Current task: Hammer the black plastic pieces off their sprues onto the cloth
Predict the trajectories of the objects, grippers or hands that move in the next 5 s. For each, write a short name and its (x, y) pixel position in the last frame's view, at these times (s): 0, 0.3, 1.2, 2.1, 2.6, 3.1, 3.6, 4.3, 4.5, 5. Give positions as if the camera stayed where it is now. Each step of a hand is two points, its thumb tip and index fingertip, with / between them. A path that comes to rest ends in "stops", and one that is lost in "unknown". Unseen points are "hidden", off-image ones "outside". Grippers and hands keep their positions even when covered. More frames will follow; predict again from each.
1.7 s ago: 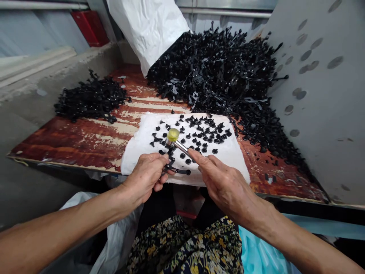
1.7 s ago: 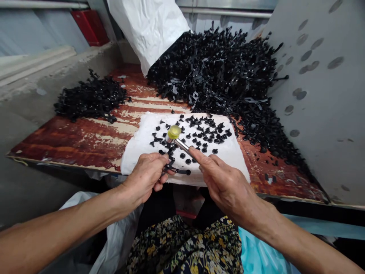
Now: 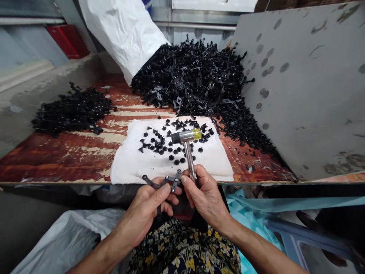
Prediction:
steel mallet with yellow tip: (189, 155) (195, 159) (216, 164) (206, 163) (206, 163) (206, 163) (203, 161) (190, 159) (190, 156) (185, 155)
black plastic scissor linkage: (171, 182) (159, 174) (159, 160) stops
left hand: (173, 183)/(173, 184) (170, 167)/(160, 172) (167, 155)/(160, 159) (163, 154)/(158, 153) (163, 154)/(159, 154) (164, 155)/(160, 155) (164, 153)/(158, 152) stops
right hand: (182, 175)/(183, 180) (189, 176)/(188, 180) (207, 176)/(206, 182) (209, 179)/(202, 173) (209, 178)/(203, 171) (208, 178)/(203, 171) (209, 178)/(201, 166) (204, 176)/(189, 155) stops

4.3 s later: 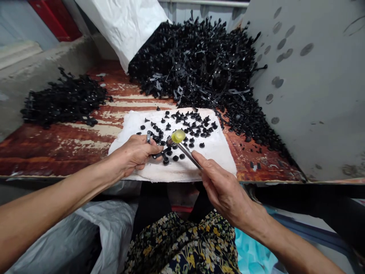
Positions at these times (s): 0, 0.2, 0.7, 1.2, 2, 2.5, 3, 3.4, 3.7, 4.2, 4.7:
steel mallet with yellow tip: (190, 155) (190, 152) (185, 151) (217, 144) (218, 154) (218, 154) (217, 155) (217, 155) (209, 156) (192, 158) (211, 155)
black plastic scissor linkage: (156, 152) (156, 153) (156, 155) (152, 156) (170, 177) (170, 177) (170, 177) (168, 175) (167, 174) (163, 175) (164, 174)
left hand: (163, 147)/(155, 146) (163, 148)/(156, 146) (162, 148)/(155, 147) (159, 145)/(155, 149) (182, 163)/(165, 172) (181, 162)/(166, 176) (181, 162)/(165, 176) (176, 163)/(162, 173) (176, 162)/(162, 171) stops
right hand: (205, 175)/(190, 151) (207, 174)/(189, 149) (209, 175)/(188, 150) (222, 169)/(215, 144) (223, 172)/(217, 153) (223, 172)/(217, 153) (223, 172)/(217, 153) (223, 173)/(217, 153) (219, 176)/(209, 154) (215, 184)/(197, 159) (220, 185)/(208, 155)

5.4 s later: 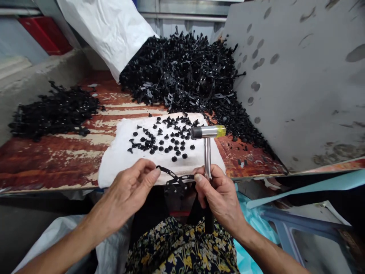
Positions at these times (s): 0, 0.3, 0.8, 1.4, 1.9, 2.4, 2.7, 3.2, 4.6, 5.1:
steel mallet with yellow tip: (208, 155) (194, 164) (212, 156) (210, 156) (209, 155) (208, 155) (208, 154) (208, 155) (188, 154) (217, 141)
black plastic scissor linkage: (178, 181) (176, 184) (168, 171) (169, 171) (169, 170) (168, 168) (168, 168) (169, 169) (168, 168) (159, 164)
left hand: (165, 170)/(160, 175) (177, 175)/(171, 190) (176, 165)/(166, 181) (178, 164)/(167, 179) (179, 166)/(163, 177) (179, 163)/(161, 176) (178, 163)/(161, 178) (180, 165)/(162, 178) (172, 164)/(162, 175) (164, 156)/(154, 165)
right hand: (194, 174)/(195, 177) (187, 182)/(187, 185) (209, 171)/(207, 175) (208, 171)/(206, 174) (208, 171)/(205, 173) (209, 169)/(205, 172) (208, 169)/(205, 172) (208, 169)/(205, 172) (211, 174)/(192, 155) (222, 161)/(216, 144)

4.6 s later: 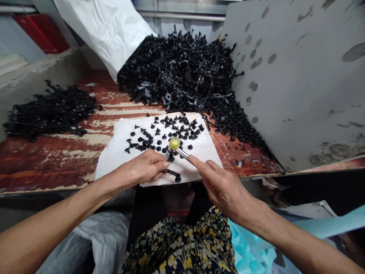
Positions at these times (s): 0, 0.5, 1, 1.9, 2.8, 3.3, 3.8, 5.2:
steel mallet with yellow tip: (185, 155) (214, 141) (222, 141) (231, 146) (215, 169) (219, 173) (220, 173) (212, 159)
black plastic scissor linkage: (164, 169) (155, 165) hidden hidden hidden hidden hidden hidden
black plastic scissor linkage: hidden hidden hidden (197, 166) (168, 169) (172, 168) (174, 166) (171, 166)
left hand: (169, 164)/(158, 176) (161, 157)/(151, 166) (138, 88)/(125, 91) (189, 175)/(182, 177) (183, 157)/(171, 172) (188, 157)/(176, 169) (187, 156)/(175, 171) (180, 156)/(174, 168)
right hand: (208, 175)/(189, 156) (219, 161)/(213, 145) (223, 152)/(218, 147) (217, 155)/(213, 158) (204, 181)/(199, 189) (209, 184)/(205, 191) (209, 184)/(206, 192) (221, 180)/(212, 157)

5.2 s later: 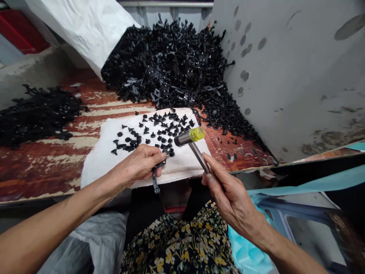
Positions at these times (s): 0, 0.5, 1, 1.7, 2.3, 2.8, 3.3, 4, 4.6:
steel mallet with yellow tip: (199, 156) (186, 154) (212, 145) (181, 149) (189, 152) (189, 152) (175, 155) (182, 154) (183, 154)
black plastic scissor linkage: (158, 166) (159, 165) (158, 169) (140, 167) (153, 160) (147, 163) (161, 181) (149, 167) (151, 165)
left hand: (167, 154)/(160, 168) (167, 155)/(160, 167) (170, 169)/(162, 181) (150, 162)/(146, 166) (160, 155)/(162, 153) (158, 160)/(155, 161) unknown
right hand: (208, 177)/(199, 154) (211, 175)/(192, 151) (211, 167)/(204, 155) (189, 164)/(182, 160) (197, 166)/(190, 158) (197, 167)/(190, 160) (168, 171)/(175, 174) (178, 168)/(180, 174) (179, 168)/(180, 176)

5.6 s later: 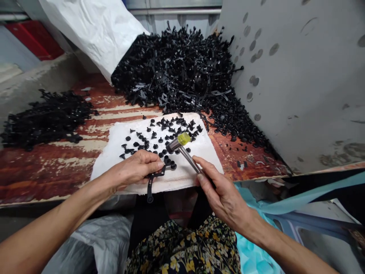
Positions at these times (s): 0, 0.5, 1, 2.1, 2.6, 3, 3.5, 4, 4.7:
steel mallet with yellow tip: (189, 158) (183, 158) (177, 162) (188, 159) (177, 158) (177, 162) (196, 153) stops
black plastic scissor linkage: (157, 172) (157, 173) (156, 173) (170, 184) (164, 182) (161, 181) (156, 176) (157, 173) (155, 172)
left hand: (172, 169)/(156, 173) (166, 168)/(155, 174) (165, 168)/(154, 174) (169, 173)/(164, 186) (173, 170)/(164, 179) (167, 166)/(158, 172) (160, 161)/(152, 166) stops
right hand: (200, 176)/(190, 159) (204, 180)/(184, 157) (205, 179)/(184, 156) (181, 178)/(186, 182) (176, 177)/(175, 180) (179, 179)/(177, 183) (194, 169)/(191, 174) stops

